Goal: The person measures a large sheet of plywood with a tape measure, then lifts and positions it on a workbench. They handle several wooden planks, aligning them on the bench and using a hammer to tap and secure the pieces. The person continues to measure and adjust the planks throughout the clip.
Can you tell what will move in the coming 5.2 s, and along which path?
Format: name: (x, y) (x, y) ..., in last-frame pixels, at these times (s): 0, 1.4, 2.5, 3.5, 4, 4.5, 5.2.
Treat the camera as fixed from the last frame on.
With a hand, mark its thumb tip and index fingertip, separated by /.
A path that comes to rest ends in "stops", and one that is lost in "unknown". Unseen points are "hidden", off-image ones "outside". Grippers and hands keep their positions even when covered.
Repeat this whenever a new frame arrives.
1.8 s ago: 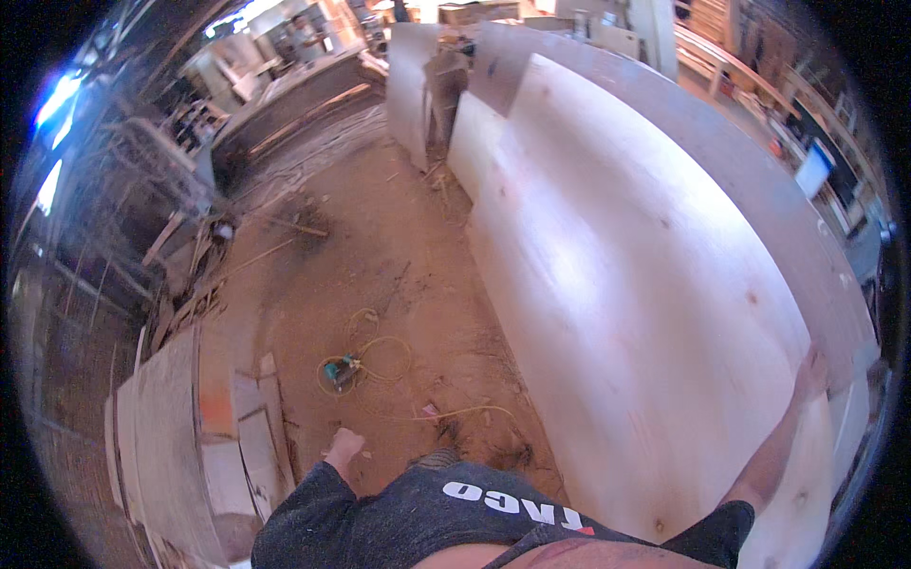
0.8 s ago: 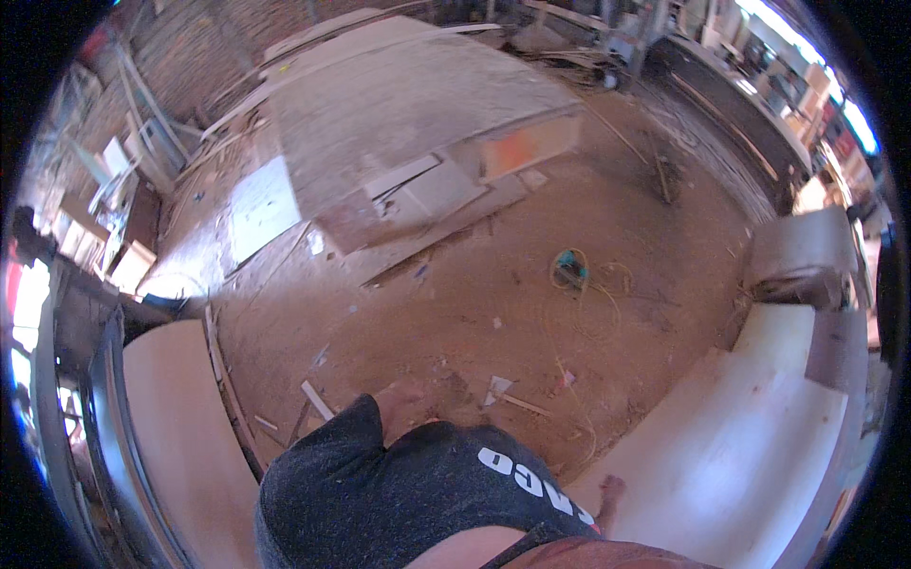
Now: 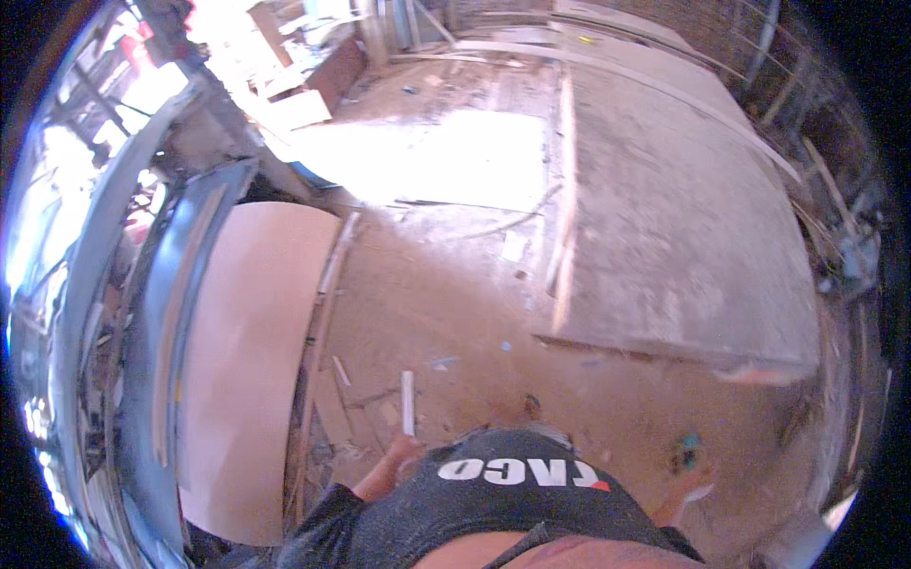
long wide plywood strip: (655, 81) (655, 81) (646, 108) (636, 73) stops
left hand: (418, 425)/(413, 424) (363, 165)/(362, 170) (440, 65)/(436, 69) (527, 19)/(529, 17) (530, 22)/(537, 13) (546, 25)/(541, 25) (564, 28)/(564, 34)
right hand: (697, 451)/(701, 451) (492, 79)/(495, 92) (527, 108)/(524, 120) (520, 69)/(520, 72) (553, 50)/(557, 55) (561, 48)/(562, 57) (569, 42)/(569, 48)

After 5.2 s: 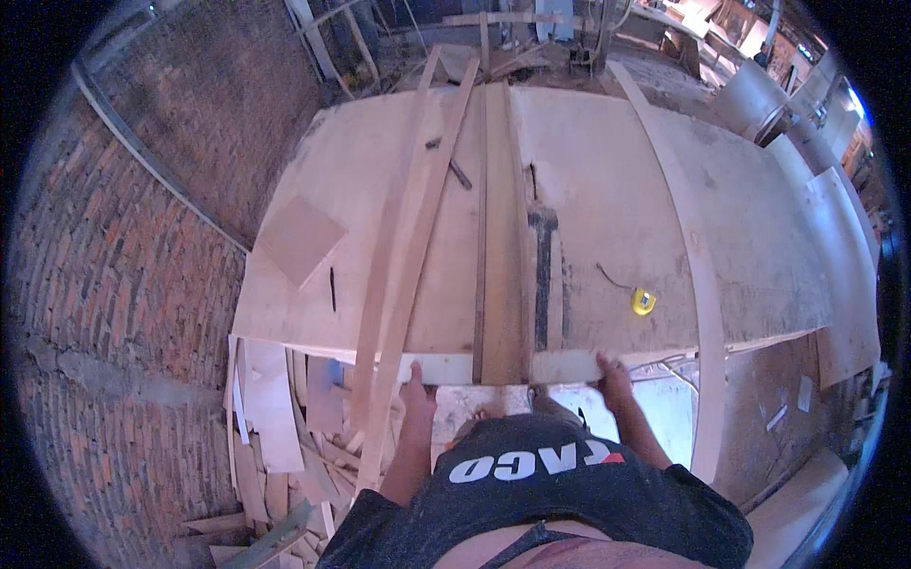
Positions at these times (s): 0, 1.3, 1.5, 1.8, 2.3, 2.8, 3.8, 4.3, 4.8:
large wooden T-square: (500, 256) (490, 261) (499, 241) (542, 232) (567, 256) (531, 275) (622, 314) (723, 355) (756, 332)
left hand: (412, 364)/(417, 366) (397, 387)/(430, 364) (413, 390)/(435, 363) (431, 405)/(453, 373) (485, 411)/(516, 376) (465, 372)/(474, 354) (629, 318)/(621, 303) (731, 336)/(727, 335) (701, 353)/(705, 364)
right hand: (596, 357)/(595, 358) (634, 366)/(655, 346) (681, 360)/(694, 352) (642, 349)/(638, 339) (620, 393)/(612, 363) (615, 429)/(616, 385) (679, 472)/(688, 439) (728, 485)/(745, 458) (763, 442)/(776, 418)

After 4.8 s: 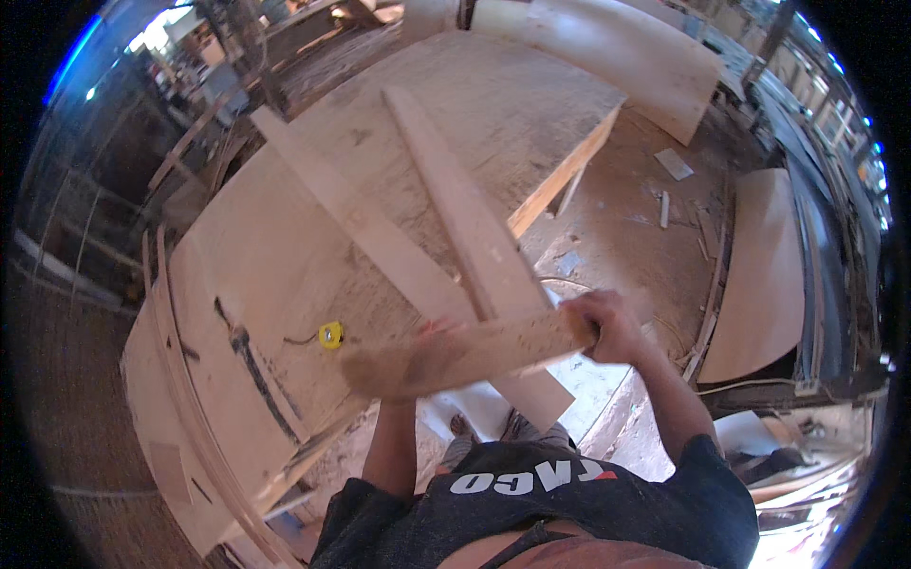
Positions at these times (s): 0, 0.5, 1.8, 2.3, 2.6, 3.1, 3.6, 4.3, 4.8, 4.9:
large wooden T-square: (470, 235) (460, 172) (448, 140) stops
long wide plywood strip: (373, 232) (373, 232) (452, 244) (579, 234) (603, 196) (642, 129) (631, 105) (549, 84) stops
left hand: (417, 324)/(442, 322) (455, 444)/(462, 444) (587, 381)/(585, 385) (538, 241)/(549, 240) (594, 183)/(592, 180) (629, 157)/(632, 159) (610, 251)/(606, 261) (630, 385)/(621, 396) (576, 483)/(578, 484) (566, 487)/(571, 485)
right hand: (579, 340)/(565, 307) (547, 214)/(533, 198) (629, 358)/(626, 339) (768, 318)/(769, 327) (769, 283)/(770, 300) (770, 291)/(769, 308) (730, 225)/(728, 237) (627, 254)/(622, 245) (597, 312)/(593, 315) (587, 307)/(585, 307)

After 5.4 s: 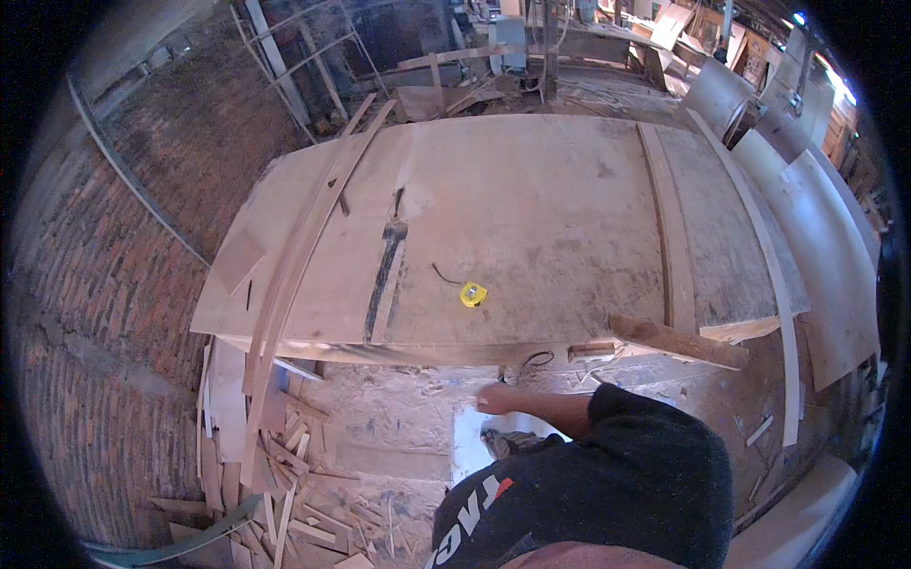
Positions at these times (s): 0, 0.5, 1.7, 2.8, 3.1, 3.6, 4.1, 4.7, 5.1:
dark-handled hammer: (342, 199) (342, 199) (351, 215) (447, 421) (512, 549) (566, 555) (664, 496) (733, 431) (772, 322)
long narrow wooden slat: (296, 263) (296, 263) (308, 234) stops
left hand: (442, 517)/(437, 518) (328, 431)/(303, 416) (265, 383)/(266, 360) (339, 393)/(341, 388) (433, 460)/(433, 452) (578, 433)/(581, 423) (680, 362)/(687, 329) (683, 369)/(682, 338) (679, 378)/(678, 346)
right hand: (484, 410)/(488, 405) (374, 355)/(377, 356) (369, 239)/(377, 234) (449, 447)/(459, 451) (506, 543)/(517, 545) (552, 560)/(556, 565) (625, 534)/(625, 540) (722, 447)/(722, 449) (761, 341)/(759, 344)

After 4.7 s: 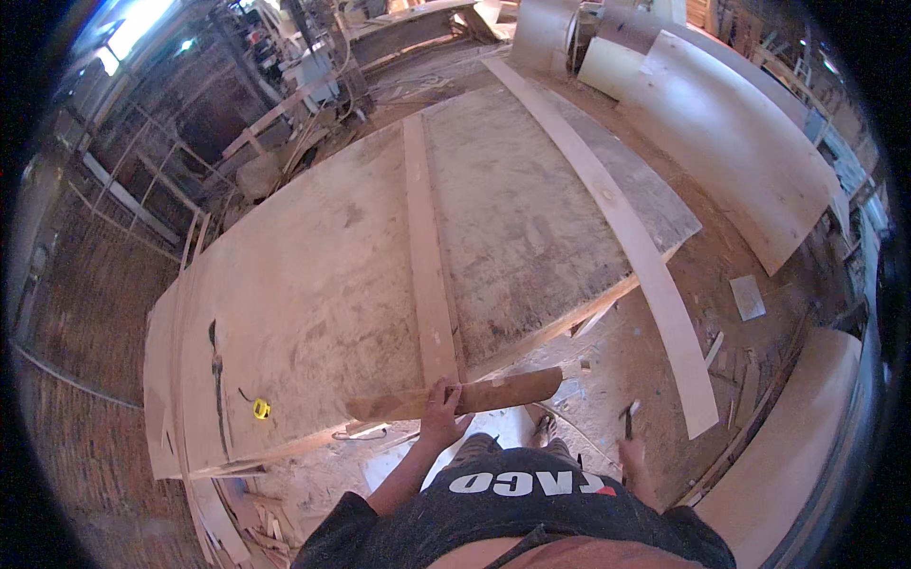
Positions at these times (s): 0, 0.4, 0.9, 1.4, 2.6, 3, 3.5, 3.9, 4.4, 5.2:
large wooden T-square: (428, 267) (441, 273) (439, 282) (440, 297) (433, 294) (440, 297) (401, 321) (418, 379) (421, 383) (385, 327)
dark-handled hammer: (629, 427) (600, 317) (465, 346) (452, 299) (455, 302) (485, 311) (474, 269) (437, 251) (419, 246) (506, 231)
left hand: (477, 416)/(466, 383) (474, 428)/(455, 397) (472, 418)/(445, 401) (481, 412)/(445, 402) (475, 406)/(428, 407) (463, 406)/(466, 412) (404, 471)/(409, 466) (440, 560)/(447, 555) (451, 565)/(457, 562) (391, 544)/(393, 540)
right hand: (624, 443)/(628, 444) (599, 338)/(600, 341) (487, 350)/(481, 339) (479, 309)/(460, 295) (480, 310)/(461, 299) (512, 323)/(505, 309) (500, 289)/(496, 274) (455, 266)/(447, 247) (440, 266)/(429, 246) (528, 255)/(520, 235)

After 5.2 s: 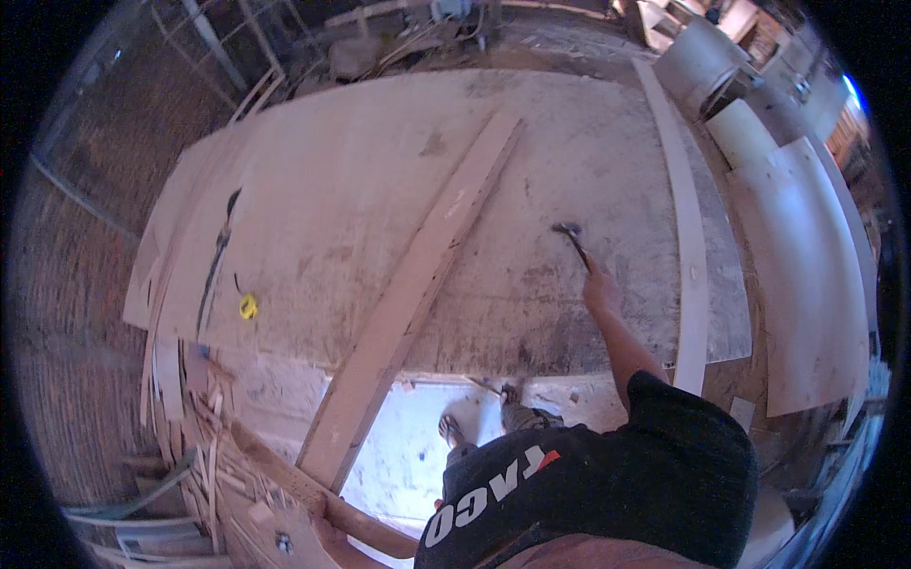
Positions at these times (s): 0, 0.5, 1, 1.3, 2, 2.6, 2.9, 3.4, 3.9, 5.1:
large wooden T-square: (410, 292) (389, 208) (535, 277) (557, 276) (572, 269) (570, 249) (572, 246) (574, 222) stops
dark-handled hammer: (579, 249) (656, 292) stops
left hand: (317, 493)/(319, 487) (305, 348)/(279, 336) (481, 403)/(504, 388) (505, 420)/(527, 409) (453, 395)/(466, 408) (456, 361)/(457, 372) (458, 364)/(460, 375) (479, 371)/(478, 378) (381, 477)/(379, 485) (216, 368)/(217, 368)
right hand: (586, 282)/(589, 258) (611, 347)/(626, 329) (655, 436)/(632, 399) (614, 412)/(595, 404) (639, 384)/(618, 382) (628, 372)/(619, 375) (633, 368)/(636, 375) (630, 370)/(646, 372) (508, 441)/(512, 427) (265, 321)/(272, 302)

